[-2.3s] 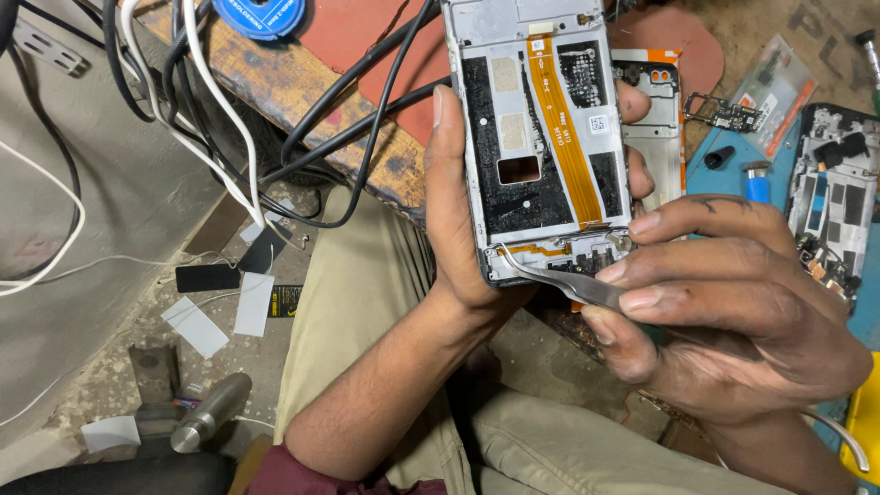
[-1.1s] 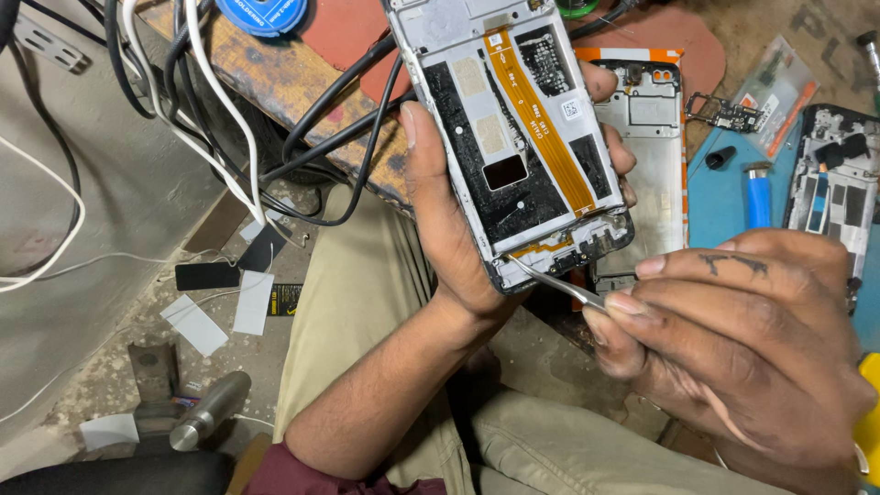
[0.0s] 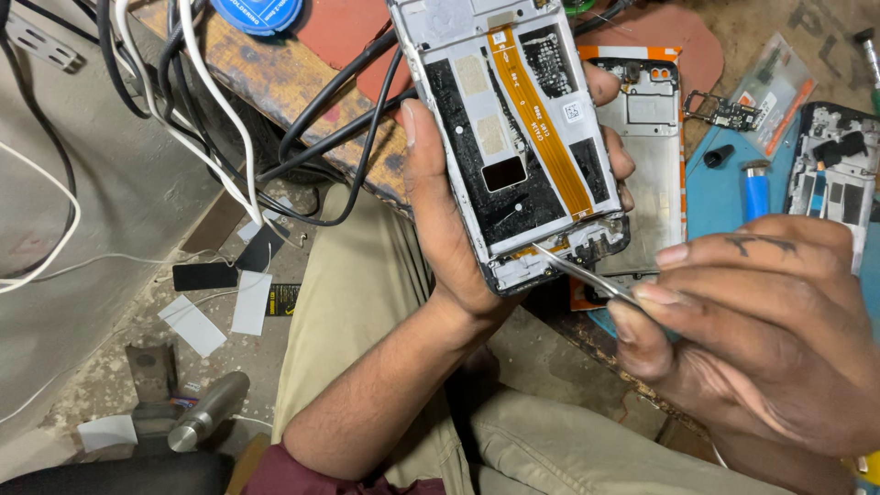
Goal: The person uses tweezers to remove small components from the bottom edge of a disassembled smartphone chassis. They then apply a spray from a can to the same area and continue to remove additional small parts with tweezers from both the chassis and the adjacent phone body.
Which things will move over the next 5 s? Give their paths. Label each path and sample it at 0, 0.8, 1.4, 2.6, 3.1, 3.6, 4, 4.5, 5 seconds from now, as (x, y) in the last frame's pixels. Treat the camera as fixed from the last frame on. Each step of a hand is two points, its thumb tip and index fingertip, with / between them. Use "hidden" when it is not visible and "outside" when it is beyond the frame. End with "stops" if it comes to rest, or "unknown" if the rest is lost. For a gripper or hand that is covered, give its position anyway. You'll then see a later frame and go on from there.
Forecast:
smartphone chassis with orange ribbon cable: (507, 107) (505, 109) (469, 98) (489, 83) (505, 98) stops
curved metal tweezers: (616, 293) (611, 324) (795, 252) (600, 323) (609, 332) (608, 328) (609, 327) (605, 329) (613, 331)
left hand: (392, 113)/(555, 90) (393, 122)/(556, 91) (366, 116)/(511, 68) (392, 102)/(540, 69) (411, 111)/(551, 79) (414, 121)/(550, 89) (408, 112)/(557, 85) (416, 116)/(552, 91) (413, 126)/(549, 97)
right hand: (605, 326)/(648, 290) (587, 341)/(633, 305) (695, 319)/(750, 256) (536, 333)/(554, 277) (548, 343)/(574, 280) (537, 338)/(568, 275) (554, 345)/(574, 278) (541, 338)/(565, 274) (538, 333)/(561, 272)

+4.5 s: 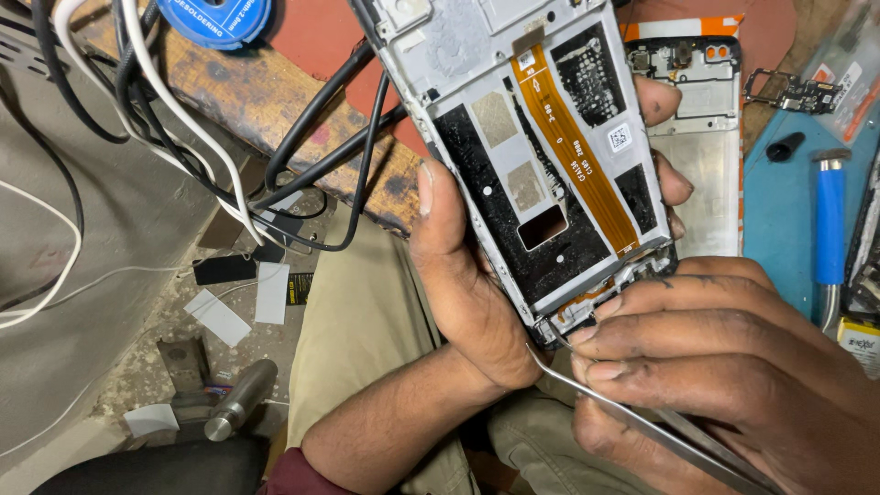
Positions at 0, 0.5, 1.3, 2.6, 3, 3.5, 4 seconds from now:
smartphone chassis with orange ribbon cable: (535, 135) (531, 142) (543, 145) (510, 133) (434, 150) (420, 183) (429, 183)
curved metal tweezers: (667, 439) (679, 451) (683, 445) (706, 448) (760, 403) (801, 382) (804, 391)
left hand: (411, 176)/(590, 117) (409, 193)/(587, 125) (415, 193)/(599, 121) (387, 172)/(559, 112) (341, 233)/(487, 99) (354, 287)/(434, 115) (359, 294)/(452, 106)
right hand: (580, 426)/(614, 369) (577, 428)/(609, 370) (600, 441)/(626, 379) (624, 433)/(704, 379) (686, 399)/(747, 331) (733, 362)/(789, 334) (718, 361)/(761, 352)

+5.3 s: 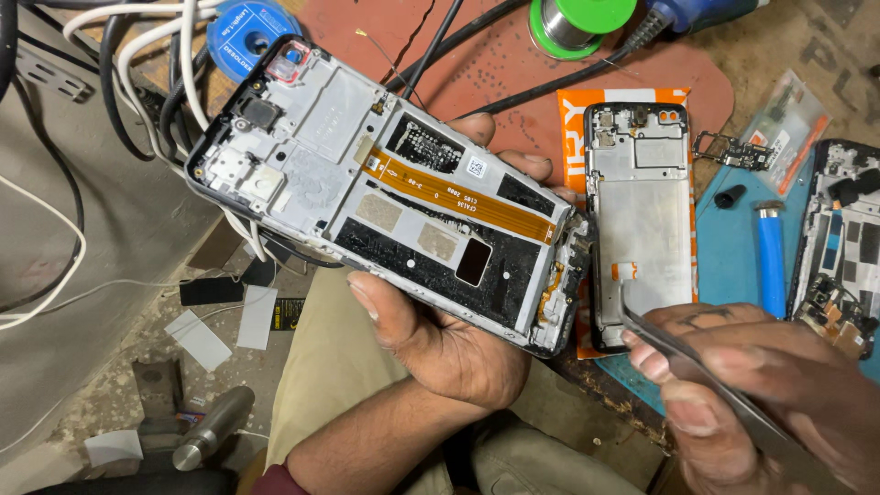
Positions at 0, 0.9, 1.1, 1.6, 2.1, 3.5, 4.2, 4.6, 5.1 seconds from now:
smartphone chassis with orange ribbon cable: (399, 195) (410, 193) (412, 192) (422, 191) (412, 189) (423, 190) (435, 189) (437, 189) (415, 187)
curved metal tweezers: (736, 403) (705, 388) (705, 387) (703, 399) (706, 397) (698, 430) (714, 424) (724, 413) (718, 395)
left hand: (341, 286)/(450, 156) (347, 287)/(480, 161) (352, 292)/(470, 162) (352, 279)/(508, 175) (347, 281)/(480, 164) (359, 282)/(483, 157) (367, 271)/(523, 166) (370, 273)/(516, 159) (348, 272)/(484, 158)
right hand: (684, 388)/(704, 345) (629, 363)/(640, 339) (625, 364)/(635, 342) (623, 387)/(633, 360) (618, 371)/(636, 334) (605, 381)/(627, 363) (628, 390)/(649, 360) (639, 379)/(660, 354) (635, 374)/(659, 329)

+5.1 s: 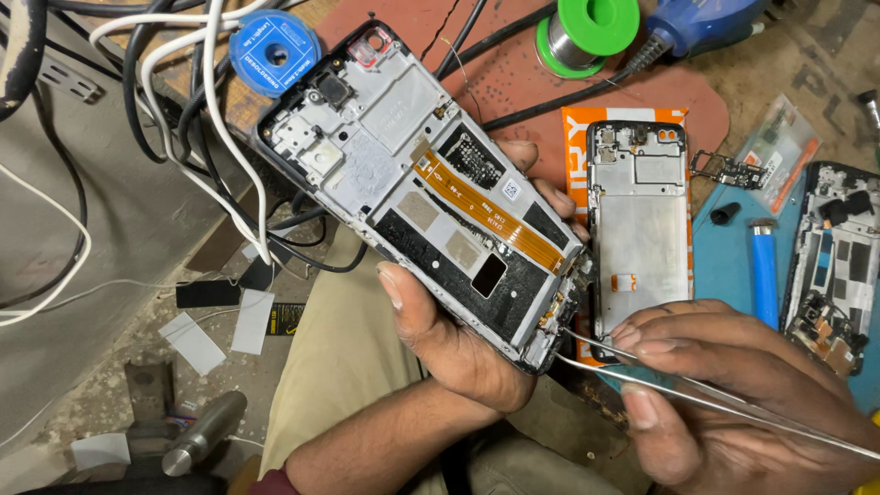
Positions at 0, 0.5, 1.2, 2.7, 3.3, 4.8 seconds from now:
curved metal tweezers: (715, 400) (724, 405) (712, 404) (722, 406) (704, 420) (705, 425)
right hand: (636, 379)/(659, 336) (647, 377)/(667, 349) (620, 371)/(640, 342) (639, 373)/(662, 348) (610, 386)/(635, 349) (618, 422)/(634, 370)

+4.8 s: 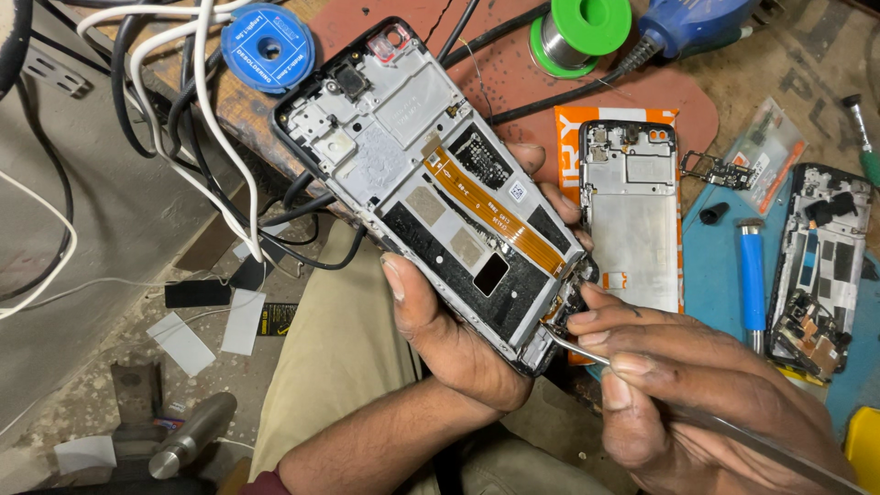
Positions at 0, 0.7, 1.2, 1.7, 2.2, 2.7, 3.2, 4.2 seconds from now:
curved metal tweezers: (694, 417) (703, 418) (705, 417) (711, 417) (699, 406) (702, 406) (701, 430) (721, 417)
right hand: (609, 415)/(624, 363) (612, 403)/(638, 360) (617, 396)/(645, 353) (625, 386)/(653, 352) (602, 366)/(640, 342) (600, 359)/(633, 343) (599, 393)/(628, 352) (629, 392)/(664, 357)

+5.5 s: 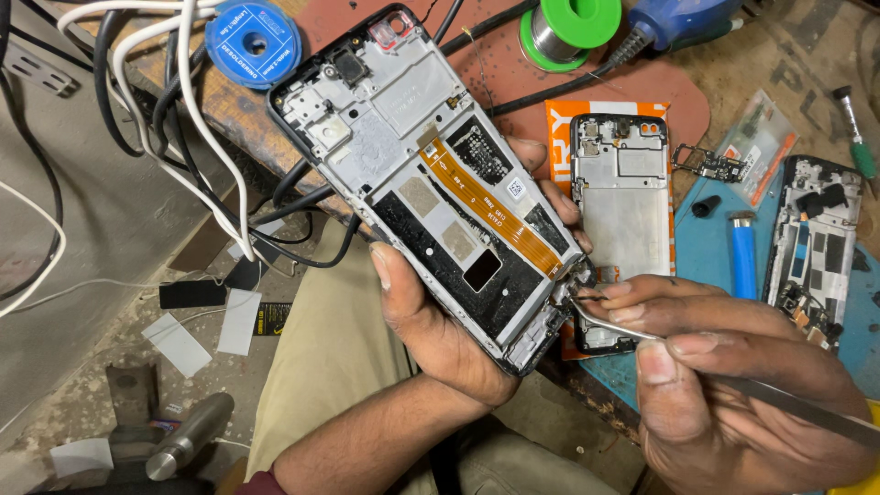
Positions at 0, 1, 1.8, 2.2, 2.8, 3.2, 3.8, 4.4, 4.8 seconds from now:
smartphone chassis with orange ribbon cable: (436, 186) (426, 184) (439, 185) (451, 180) (451, 183) (451, 183) (451, 183) (450, 183) (453, 176)
curved metal tweezers: (743, 385) (678, 398) (707, 392) (639, 364) (638, 361) (640, 361) (646, 361) (655, 360) (745, 398)
left hand: (365, 256)/(502, 169) (355, 252)/(489, 163) (365, 248)/(502, 166) (375, 248)/(504, 168) (373, 254)/(520, 174) (377, 256)/(533, 184) (372, 251)/(530, 184) (376, 255)/(530, 183) (375, 236)/(522, 162)
right hand: (662, 351)/(691, 330) (590, 362)/(656, 335) (598, 373)/(656, 341) (591, 392)/(645, 366) (595, 392)/(646, 362) (594, 401)/(643, 364) (599, 391)/(648, 357) (607, 389)/(665, 358) (647, 367)/(717, 346)

